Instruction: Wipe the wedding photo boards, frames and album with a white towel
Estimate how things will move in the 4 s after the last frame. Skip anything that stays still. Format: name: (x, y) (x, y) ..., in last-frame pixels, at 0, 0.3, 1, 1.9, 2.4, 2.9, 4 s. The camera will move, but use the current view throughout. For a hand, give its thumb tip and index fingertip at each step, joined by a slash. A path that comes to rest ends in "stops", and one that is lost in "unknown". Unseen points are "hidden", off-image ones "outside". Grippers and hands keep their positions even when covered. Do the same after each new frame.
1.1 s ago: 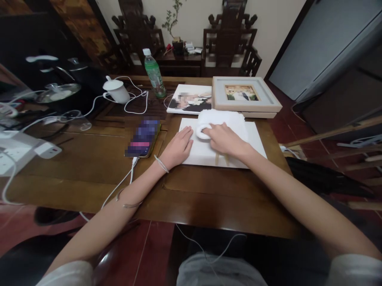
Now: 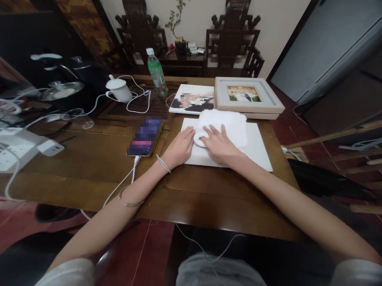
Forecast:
white towel: (222, 130) (226, 161) (214, 130) (212, 120) (240, 123) (266, 164) (264, 163)
left hand: (193, 141)/(196, 132) (192, 141)/(197, 132) (187, 127)/(193, 122) (193, 140)/(199, 134) stops
right hand: (212, 143)/(201, 139) (216, 178)/(202, 177) (207, 145)/(194, 142) (200, 125)/(195, 128) (239, 123)/(231, 117) (280, 185)/(275, 189) (277, 181)/(272, 184)

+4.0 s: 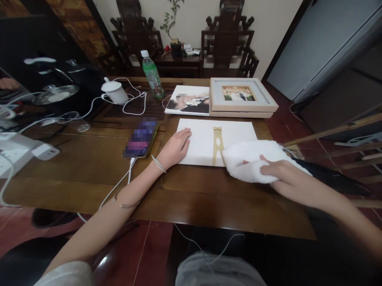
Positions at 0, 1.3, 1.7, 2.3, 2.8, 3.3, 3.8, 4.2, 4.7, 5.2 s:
white towel: (258, 160) (247, 137) (247, 127) (251, 144) (249, 134) (249, 150) (225, 142) (229, 159) (223, 128) (227, 159)
right hand: (271, 178)/(267, 181) (263, 149)/(260, 150) (248, 144)/(240, 144) (263, 161)/(253, 160) (251, 154)/(239, 153) (266, 164)/(258, 168) (227, 162)/(211, 161) (231, 180)/(211, 180) (219, 145)/(205, 141) (221, 177)/(204, 176)

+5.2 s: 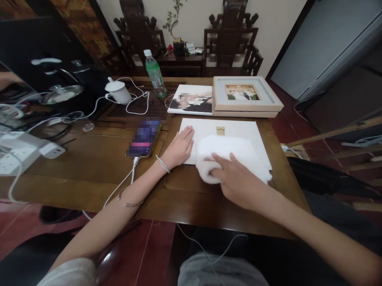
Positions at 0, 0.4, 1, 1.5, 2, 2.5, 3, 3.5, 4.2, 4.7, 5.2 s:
white towel: (230, 160) (223, 127) (222, 147) (203, 142) (224, 131) (208, 120) (261, 132) (260, 142) (267, 152) (255, 131) (269, 171)
left hand: (193, 141)/(196, 131) (191, 141)/(196, 131) (190, 142)/(195, 132) (173, 121)/(185, 118) (193, 141)/(198, 134) (193, 142)/(197, 134) (193, 142)/(197, 134) (193, 142)/(197, 134) (193, 142)/(197, 134) (193, 141)/(194, 130) (194, 142)/(195, 131)
right hand: (225, 178)/(207, 176) (214, 139)/(202, 135) (217, 161)/(203, 160) (194, 162)/(184, 163) (219, 142)/(210, 144) (203, 118)/(197, 119) (269, 143)/(267, 143) (277, 156)/(279, 158) (276, 171)/(275, 177) (262, 144)/(263, 145) (275, 189)/(257, 191)

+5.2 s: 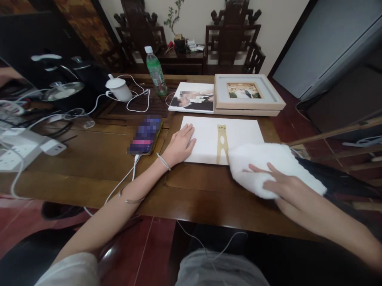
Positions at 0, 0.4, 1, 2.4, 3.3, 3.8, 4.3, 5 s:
white towel: (270, 169) (254, 136) (238, 167) (225, 132) (220, 135) (205, 147) (224, 130) (238, 122)
left hand: (195, 140)/(196, 129) (194, 140)/(195, 129) (194, 140)/(195, 129) (192, 139)/(196, 129) (192, 138)/(196, 128) (176, 119)/(188, 118) (193, 139)/(197, 133) (193, 139)/(196, 132)
right hand: (276, 187)/(257, 189) (265, 150)/(266, 152) (237, 193)/(220, 192) (219, 147)/(207, 144) (213, 149)/(200, 146) (191, 169)/(186, 169) (214, 140)/(206, 139) (238, 118)/(233, 121)

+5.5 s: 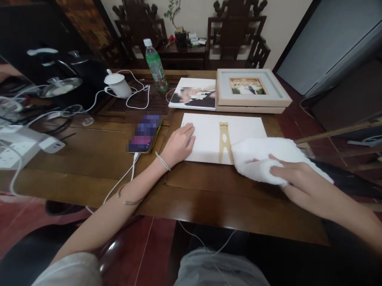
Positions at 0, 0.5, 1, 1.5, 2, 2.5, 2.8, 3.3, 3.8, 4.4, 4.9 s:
white towel: (272, 160) (259, 118) (277, 165) (272, 160) (267, 154) (260, 129) (239, 143) (233, 128) (236, 158) (229, 120) (228, 167)
right hand: (283, 179)/(278, 185) (267, 126)/(269, 127) (291, 191)/(278, 194) unknown

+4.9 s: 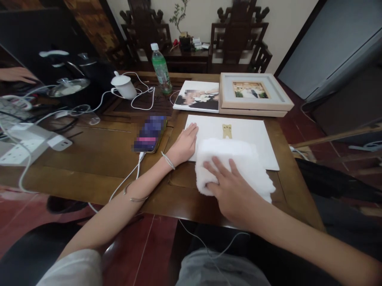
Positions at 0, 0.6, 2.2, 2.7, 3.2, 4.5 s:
white towel: (231, 168) (216, 126) (266, 125) (263, 151) (255, 119) (272, 139)
left hand: (195, 138)/(201, 128) (185, 120)/(192, 115) (197, 138)/(200, 129) stops
right hand: (218, 189)/(205, 185) (202, 141)/(194, 137) (264, 139)/(264, 138) (280, 172)/(272, 173) (264, 131)/(265, 131) (275, 159)/(277, 161)

